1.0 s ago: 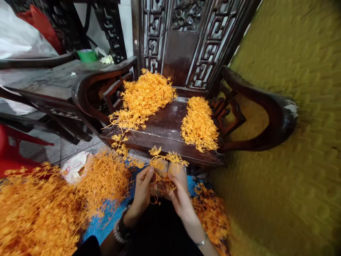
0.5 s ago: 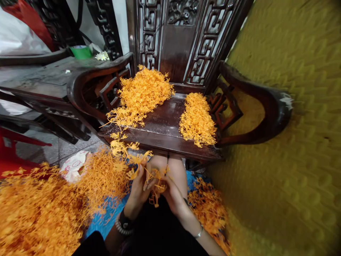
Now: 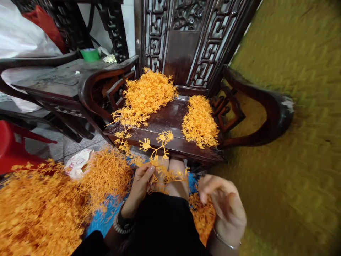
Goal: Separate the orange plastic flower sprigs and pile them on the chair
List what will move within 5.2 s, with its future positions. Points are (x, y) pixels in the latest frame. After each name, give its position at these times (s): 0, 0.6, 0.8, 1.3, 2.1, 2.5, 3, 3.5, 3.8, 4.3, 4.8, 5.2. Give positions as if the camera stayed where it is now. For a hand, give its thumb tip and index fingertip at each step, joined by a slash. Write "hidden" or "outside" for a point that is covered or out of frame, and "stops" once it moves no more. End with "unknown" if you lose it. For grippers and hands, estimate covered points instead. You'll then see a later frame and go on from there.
orange plastic flower sprig: (159, 158) (164, 165) (165, 166) (161, 175) (170, 162) (168, 169) (166, 179) (166, 174) (165, 175) (167, 186) (164, 190) (167, 180)
left hand: (153, 166)/(152, 174) (166, 167)/(167, 175) (167, 169)/(167, 178) (162, 166)/(156, 181) unknown
right hand: (217, 190)/(198, 191) (167, 175)/(168, 181) (172, 175)/(173, 184) (190, 177)/(191, 188) (171, 172)/(171, 167) (169, 174)/(168, 180) (178, 181)/(177, 188) (185, 173)/(183, 174) (177, 172)/(172, 170) (183, 184)/(178, 193) (215, 217)/(200, 218) (200, 172)/(198, 174)

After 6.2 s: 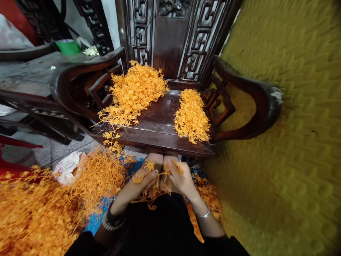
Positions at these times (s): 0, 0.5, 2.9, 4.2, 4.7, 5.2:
orange plastic flower sprig: (156, 182) (152, 200) (146, 191) (152, 181) (147, 187) (148, 189)
handful of small orange flower tips: hidden (237, 163) (296, 144) (159, 141) (227, 107) (146, 154)
left hand: (159, 172)/(149, 189) (142, 190)/(134, 209) (144, 179)/(138, 198) (153, 166)/(146, 185) (149, 171)/(140, 189) (161, 176)/(153, 182)
right hand: (168, 161)/(172, 176) (203, 166)/(200, 178) (238, 114)/(226, 115) (160, 144)/(150, 147) (216, 114)/(205, 121) (146, 165)/(134, 164)

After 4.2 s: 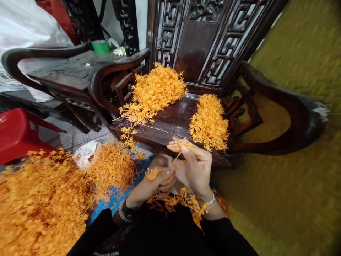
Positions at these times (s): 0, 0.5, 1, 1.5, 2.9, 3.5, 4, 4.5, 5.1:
orange plastic flower sprig: (170, 181) (163, 186) (163, 188) (181, 203) (147, 157) (145, 154) (156, 154) (165, 166) (142, 166)
handful of small orange flower tips: (182, 144) (264, 120) (164, 155) (231, 131) (215, 123) hidden hidden hidden hidden
left hand: (172, 167)/(162, 184) (166, 171)/(155, 186) (176, 178)/(166, 182) (184, 181)/(168, 194) (129, 138)/(123, 152) (140, 145)/(140, 162) (157, 164)/(158, 164) (163, 174)/(164, 185) (130, 174)/(133, 183)
right hand: (182, 147)/(172, 149) (248, 126)/(235, 131) (164, 165)/(152, 162) (243, 138)/(225, 141) (212, 120)/(216, 118) (155, 174)/(147, 158) (157, 167)/(154, 162) (195, 159)/(190, 157) (212, 173)/(186, 166)

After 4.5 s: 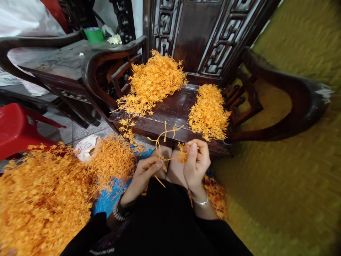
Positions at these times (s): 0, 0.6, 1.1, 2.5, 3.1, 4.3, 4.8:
orange plastic flower sprig: (164, 153) (141, 155) (149, 169) (133, 147) (147, 143) (112, 160) (90, 177)
left hand: (162, 161)/(164, 171) (130, 162)/(133, 171) (142, 163)/(142, 171) (110, 152)/(115, 167) (134, 146)/(138, 157) (102, 147)/(111, 163) unknown
right hand: (194, 145)/(188, 144) (210, 155)/(185, 151) (150, 179)/(145, 167) (215, 101)/(221, 117) (175, 137)/(172, 132) (130, 168)/(138, 172) (139, 189)/(150, 195)

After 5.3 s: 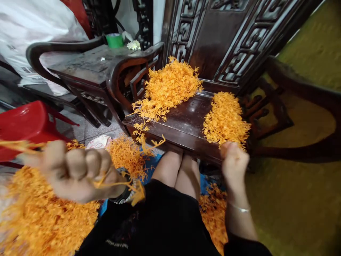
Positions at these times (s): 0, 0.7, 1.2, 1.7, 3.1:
orange plastic flower sprig: (85, 171) (80, 139) (121, 160) hidden hidden
left hand: (51, 143)/(82, 157) (74, 134)/(91, 146) (138, 157)/(124, 155) (131, 153)/(125, 150) (119, 152)/(119, 151)
right hand: (230, 144)/(222, 155) (225, 119)/(241, 112) (240, 134)/(254, 125) (183, 166)/(181, 165) (211, 212)/(214, 203)

